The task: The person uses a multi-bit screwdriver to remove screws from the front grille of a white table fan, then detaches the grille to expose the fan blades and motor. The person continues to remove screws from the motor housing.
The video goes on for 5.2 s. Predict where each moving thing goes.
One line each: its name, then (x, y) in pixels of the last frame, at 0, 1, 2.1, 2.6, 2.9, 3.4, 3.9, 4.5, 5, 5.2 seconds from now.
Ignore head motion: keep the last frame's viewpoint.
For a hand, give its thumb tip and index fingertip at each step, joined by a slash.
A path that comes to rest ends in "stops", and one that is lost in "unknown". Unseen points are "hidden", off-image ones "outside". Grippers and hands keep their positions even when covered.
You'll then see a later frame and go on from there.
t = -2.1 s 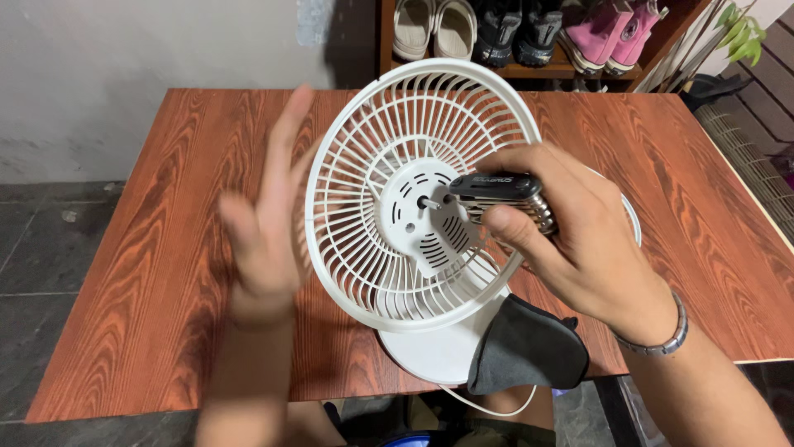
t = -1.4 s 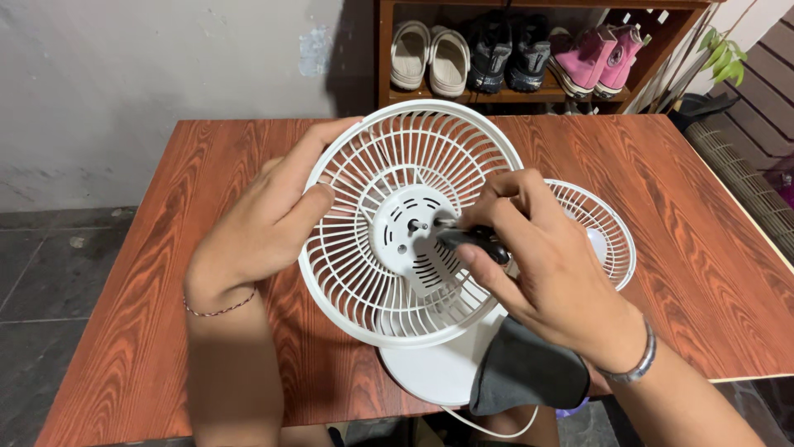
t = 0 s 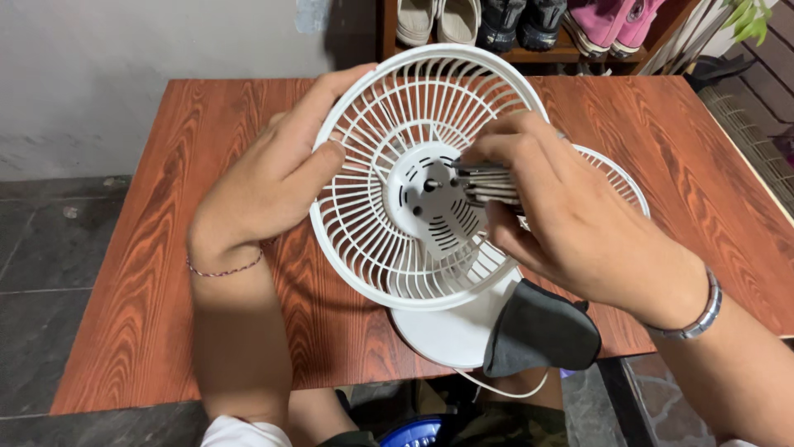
black folding multi-bit screwdriver: (491, 186) (500, 176) (482, 163) (484, 141) (495, 149) (491, 140) (464, 127) (452, 138) (441, 134) (432, 147)
white fan grille with vented hub: (431, 186) (428, 183) (427, 186) (425, 178) (418, 178) (415, 180) (410, 183) (405, 186) stops
left hand: (344, 139)/(378, 65) (332, 136)/(371, 68) (333, 141)/(367, 81) (335, 137)/(364, 78) (333, 137)/(359, 81) (325, 140)/(356, 82) (338, 147)/(349, 96) (344, 146)/(346, 109) (342, 138)/(343, 121) (342, 139)/(343, 118)
right hand: (485, 216)/(475, 151) (481, 214)/(494, 151) (472, 204)/(467, 145) (504, 161)/(483, 116) (511, 169)/(491, 137) (476, 182)/(476, 111) (484, 139)/(464, 99) (439, 165)/(427, 133) (443, 145)/(436, 110) (446, 158)/(421, 129)

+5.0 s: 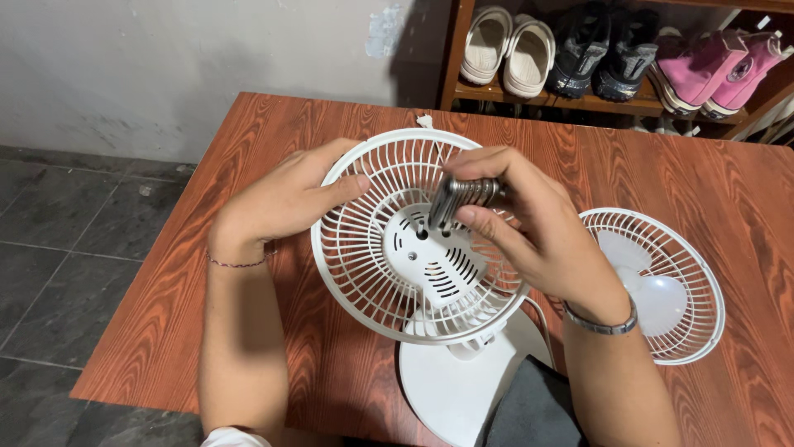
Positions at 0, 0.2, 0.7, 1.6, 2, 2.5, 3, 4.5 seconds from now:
black folding multi-bit screwdriver: (460, 199) (449, 211) (468, 214) (453, 196) (468, 197) (470, 204) (470, 191) (478, 200)
right hand: (460, 210)/(458, 174) (462, 223)/(438, 192) (446, 228)/(456, 204) (470, 200)/(451, 168) (446, 210)/(458, 180) (495, 210)/(462, 181) (456, 221)/(465, 187) (472, 212)/(463, 161)

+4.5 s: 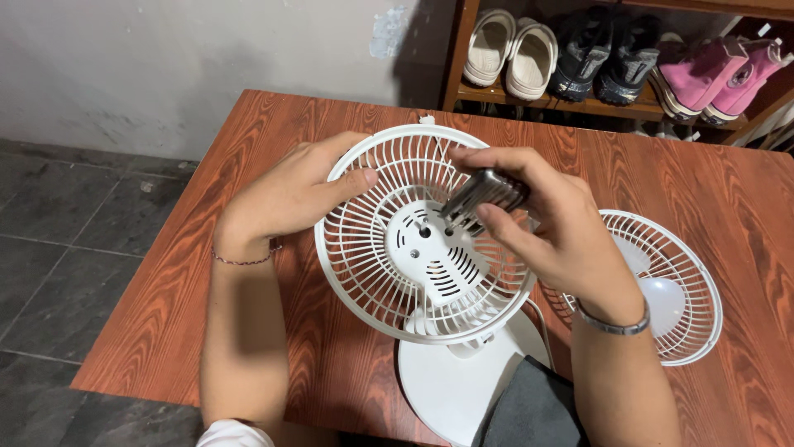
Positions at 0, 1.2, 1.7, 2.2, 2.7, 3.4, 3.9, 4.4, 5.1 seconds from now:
black folding multi-bit screwdriver: (484, 199) (666, 225) (542, 241) (494, 248) hidden hidden (505, 271) stops
white fan grille with vented hub: (424, 233) (427, 216) (417, 200) (380, 168) (422, 230) (602, 261) (616, 300) (598, 294) (610, 300)
white fan body with motor and base: (465, 350) (465, 350) (465, 350) (465, 350) (465, 350) (465, 350) (463, 318) (462, 318) (484, 348)
left hand: (376, 175)/(382, 152) (354, 143)/(375, 122) (330, 132)/(357, 125) (280, 109)/(308, 96) (329, 151)/(353, 116) (362, 265)/(373, 201) (453, 321)/(377, 280) (477, 319)/(440, 276) (510, 369)/(431, 269)
right hand: (478, 210)/(470, 159) (661, 194)/(707, 166) (518, 245)/(524, 213) (482, 258)/(490, 238) (583, 245)/(520, 211) (720, 355)/(664, 289) (692, 391)/(656, 346) (631, 392)/(619, 346) (639, 401)/(632, 355)

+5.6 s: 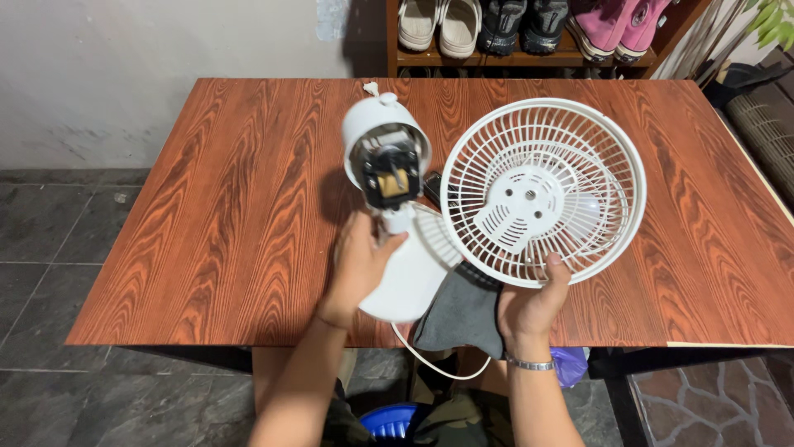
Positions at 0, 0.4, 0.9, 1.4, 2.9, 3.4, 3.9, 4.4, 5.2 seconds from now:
white fan grille with vented hub: (533, 195) (523, 211) (397, 274) (253, 260) (249, 254) stops
white fan body with motor and base: (396, 217) (372, 185) (370, 173) stops
dark gray cloth: (462, 315) (462, 315) (462, 315) (447, 328) (490, 343) (565, 295) (569, 274) (563, 283) (554, 292)
left hand: (403, 235)/(385, 213) (376, 204)/(343, 168) (310, 310)/(313, 276) (170, 303)/(173, 270) (441, 338)/(439, 324) (513, 283)/(508, 235) (569, 309)/(562, 254) (493, 310)/(491, 261) (349, 331)/(360, 310)
right hand: (552, 255)/(548, 227) (568, 263)/(553, 239) (470, 310)/(448, 284) (435, 348)/(448, 306) (533, 350)/(559, 348) (608, 273)/(642, 254) (573, 271)/(599, 235) (582, 282)/(611, 247) (459, 322)/(460, 298)

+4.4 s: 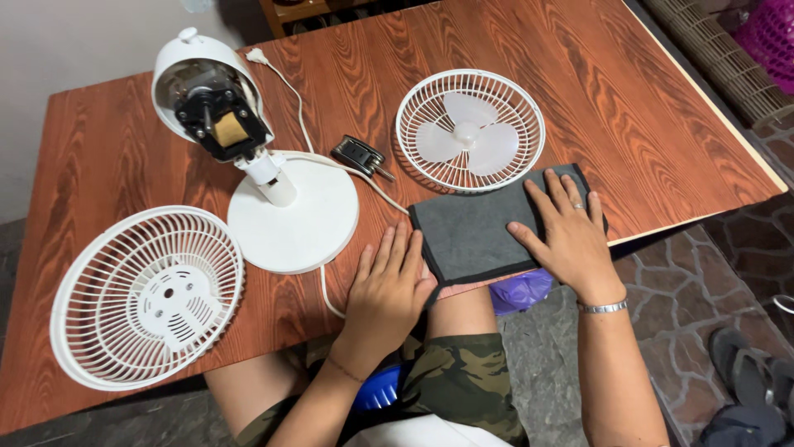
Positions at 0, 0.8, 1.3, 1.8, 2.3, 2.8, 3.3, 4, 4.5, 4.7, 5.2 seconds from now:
white fan grille with vented hub: (159, 294) (159, 294) (159, 294) (176, 298) (177, 303) (163, 314) (243, 304) (308, 291) (296, 303) (309, 288) (301, 311)
dark gray cloth: (499, 230) (480, 248) stops
long silver screw: hidden hidden hidden hidden hidden (198, 302) (447, 242) (449, 249) stops
left hand: (429, 282)/(414, 232) (273, 357)/(277, 332) (47, 442)/(15, 432) (100, 394)/(94, 355) (103, 405)/(89, 359) (82, 420)/(94, 350) (160, 407)/(181, 336) (223, 397)/(258, 324) (201, 401)/(240, 334) (178, 392)/(164, 352) (286, 353)/(277, 338)
right hand: (511, 227)/(532, 183) (391, 308)/(386, 284) (155, 337)/(146, 321) (167, 389)/(137, 325) (158, 400)/(125, 349) (147, 342)/(144, 331) (429, 276)/(435, 274) (413, 300)/(409, 267) (368, 328)/(340, 306) (371, 318)/(344, 298) (354, 356)/(338, 300)

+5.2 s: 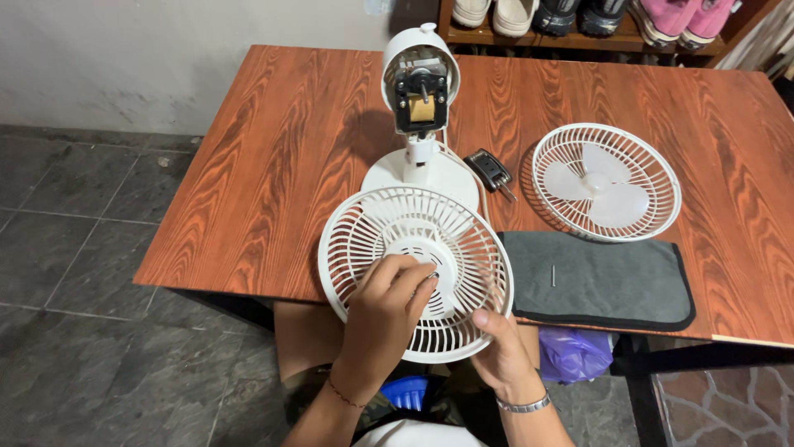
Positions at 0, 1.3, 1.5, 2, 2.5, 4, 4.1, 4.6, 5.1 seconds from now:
black folding multi-bit screwdriver: (489, 170) (489, 170) (489, 170) (489, 170) (489, 170) (478, 167) (477, 167) (502, 56) (489, 101)
white fan grille with vented hub: (418, 267) (760, 196) (755, 184) (721, 137) (641, 136) (617, 139) stops
white fan body with motor and base: (421, 149) (421, 149) (421, 149) (421, 149) (421, 149) (416, 155) (415, 155) (403, 152) (403, 152)
long silver screw: (435, 274) (551, 258) (553, 257) (558, 257) (563, 256) hidden hidden hidden hidden
left hand: (432, 283)/(431, 268) (572, 246)/(569, 241) (567, 277)/(582, 252) (570, 267)/(576, 252) (571, 265)/(576, 253) (423, 176)/(409, 151) (421, 180)/(409, 159) (379, 147)/(341, 80) (357, 63)/outside
right hand: (478, 313)/(462, 266) (783, 270)/(783, 236) (793, 259)/(781, 224) (697, 184)/(767, 166) (563, 205)/(603, 160) (482, 181)/(497, 154) (478, 180)/(499, 157) (490, 57)/outside (463, 114)/(506, 93)

